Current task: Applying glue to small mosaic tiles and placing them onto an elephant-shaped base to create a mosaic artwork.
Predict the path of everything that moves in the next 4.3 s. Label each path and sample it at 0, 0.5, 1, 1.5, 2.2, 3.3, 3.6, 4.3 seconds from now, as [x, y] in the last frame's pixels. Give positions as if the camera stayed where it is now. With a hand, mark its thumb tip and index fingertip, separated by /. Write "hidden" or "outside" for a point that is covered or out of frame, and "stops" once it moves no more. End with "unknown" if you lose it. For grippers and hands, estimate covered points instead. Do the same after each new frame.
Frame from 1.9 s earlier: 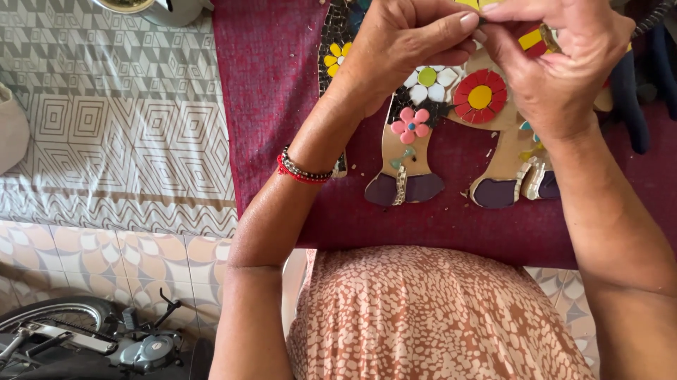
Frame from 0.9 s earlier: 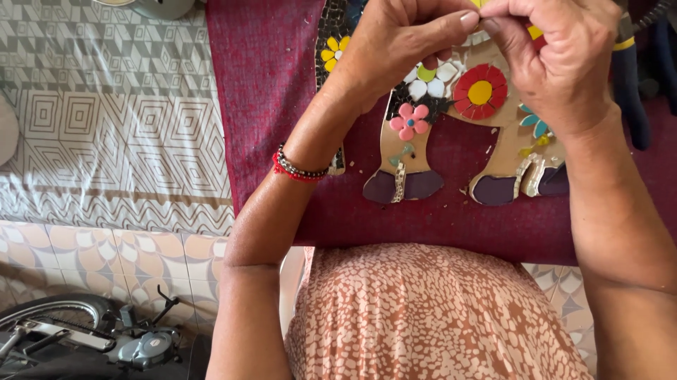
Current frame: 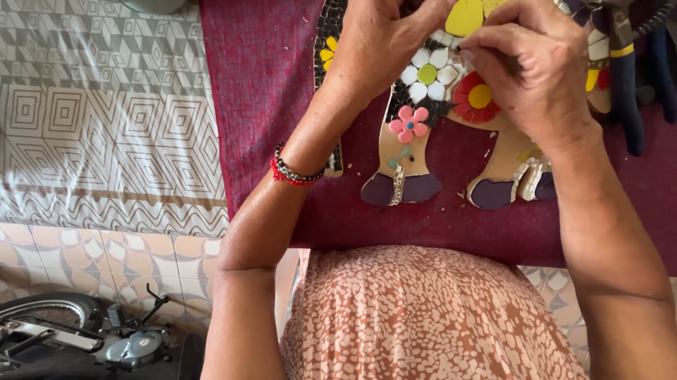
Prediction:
left hand: outside/[394, 11] outside/[395, 14] outside/[398, 12] outside/[459, 3] [458, 19]/[487, 4] outside/[433, 16] outside outside/[450, 10]
right hand: [455, 42]/[466, 38] [452, 42]/[456, 40] [455, 43]/[454, 39] [489, 53]/[454, 50] [472, 19]/[482, 8] [458, 44]/[465, 42] [459, 45]/[461, 48] [460, 43]/[459, 42]

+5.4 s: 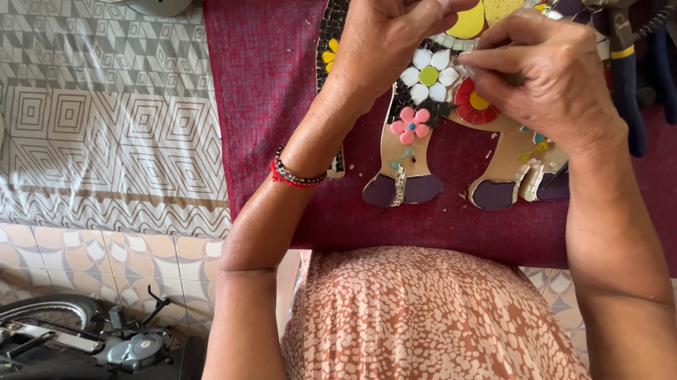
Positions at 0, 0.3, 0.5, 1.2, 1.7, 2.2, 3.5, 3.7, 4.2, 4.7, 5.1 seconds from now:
small black mosaic tile: hidden hidden hidden [473, 32] [480, 34] [477, 37] [452, 58] [452, 58] [456, 54] stops
left hand: outside outside/[445, 13] outside/[447, 17] [470, 40]/[471, 17] [478, 35]/outside [470, 33]/[474, 32] [425, 1]/[397, 20] outside/[389, 17] [428, 2]/[404, 25] [436, 1]/[400, 24] [436, 4]/[398, 21]
right hand: [462, 58]/[462, 59] [468, 57]/[464, 55] [465, 55]/[463, 58] [475, 31]/[480, 23] [474, 32]/[482, 26] [474, 28]/[486, 27] [453, 52]/[459, 50] [453, 51]/[460, 50] [461, 44]/[467, 41] [468, 50]/[470, 48] [465, 60]/[466, 61]

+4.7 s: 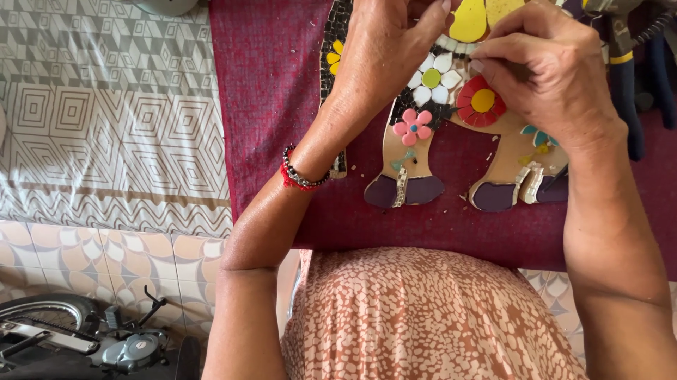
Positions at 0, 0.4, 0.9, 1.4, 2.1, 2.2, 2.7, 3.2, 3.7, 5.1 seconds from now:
left hand: [441, 4]/[405, 26] [440, 7]/[403, 23] [437, 5]/[407, 26] [439, 6]/[414, 26] [437, 11]/[436, 18] [417, 26]/[448, 8] [441, 50]/[497, 3] [445, 53]/[499, 5] [399, 45]/outside outside
right hand: [471, 53]/[473, 51] [467, 62]/[469, 63] [472, 51]/[475, 52] [471, 50]/[473, 53] [469, 51]/[471, 48] [478, 47]/[478, 38] [481, 64]/[475, 62] [491, 61]/[476, 59] [474, 63]/[466, 63] unknown

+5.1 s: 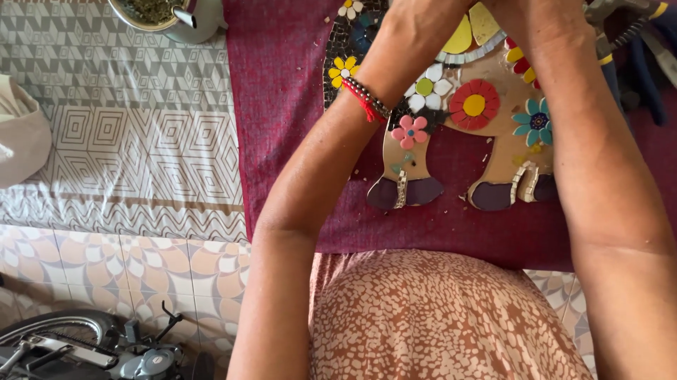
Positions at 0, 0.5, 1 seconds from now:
left hand: [436, 2]/[446, 9] [447, 9]/[437, 22] [467, 7]/[431, 34]

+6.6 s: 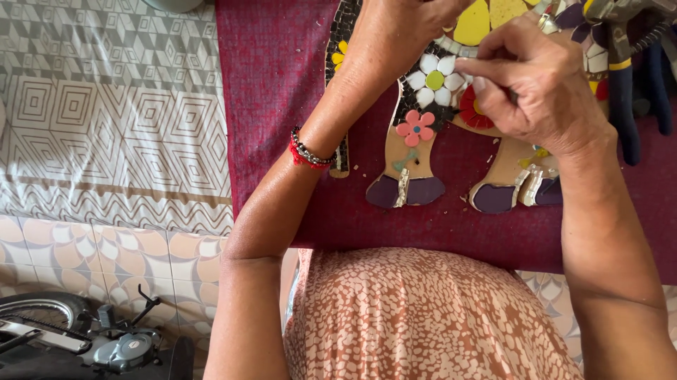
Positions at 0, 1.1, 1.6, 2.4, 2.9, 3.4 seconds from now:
small black mosaic tile: hidden [489, 46] [484, 47] [482, 50] [460, 73] [460, 72]
right hand: [478, 70]/[459, 61] [484, 37]/[492, 32] [483, 36]/[489, 37] [478, 44]/[489, 39] [461, 68]/[468, 63] [457, 64]/[465, 66]

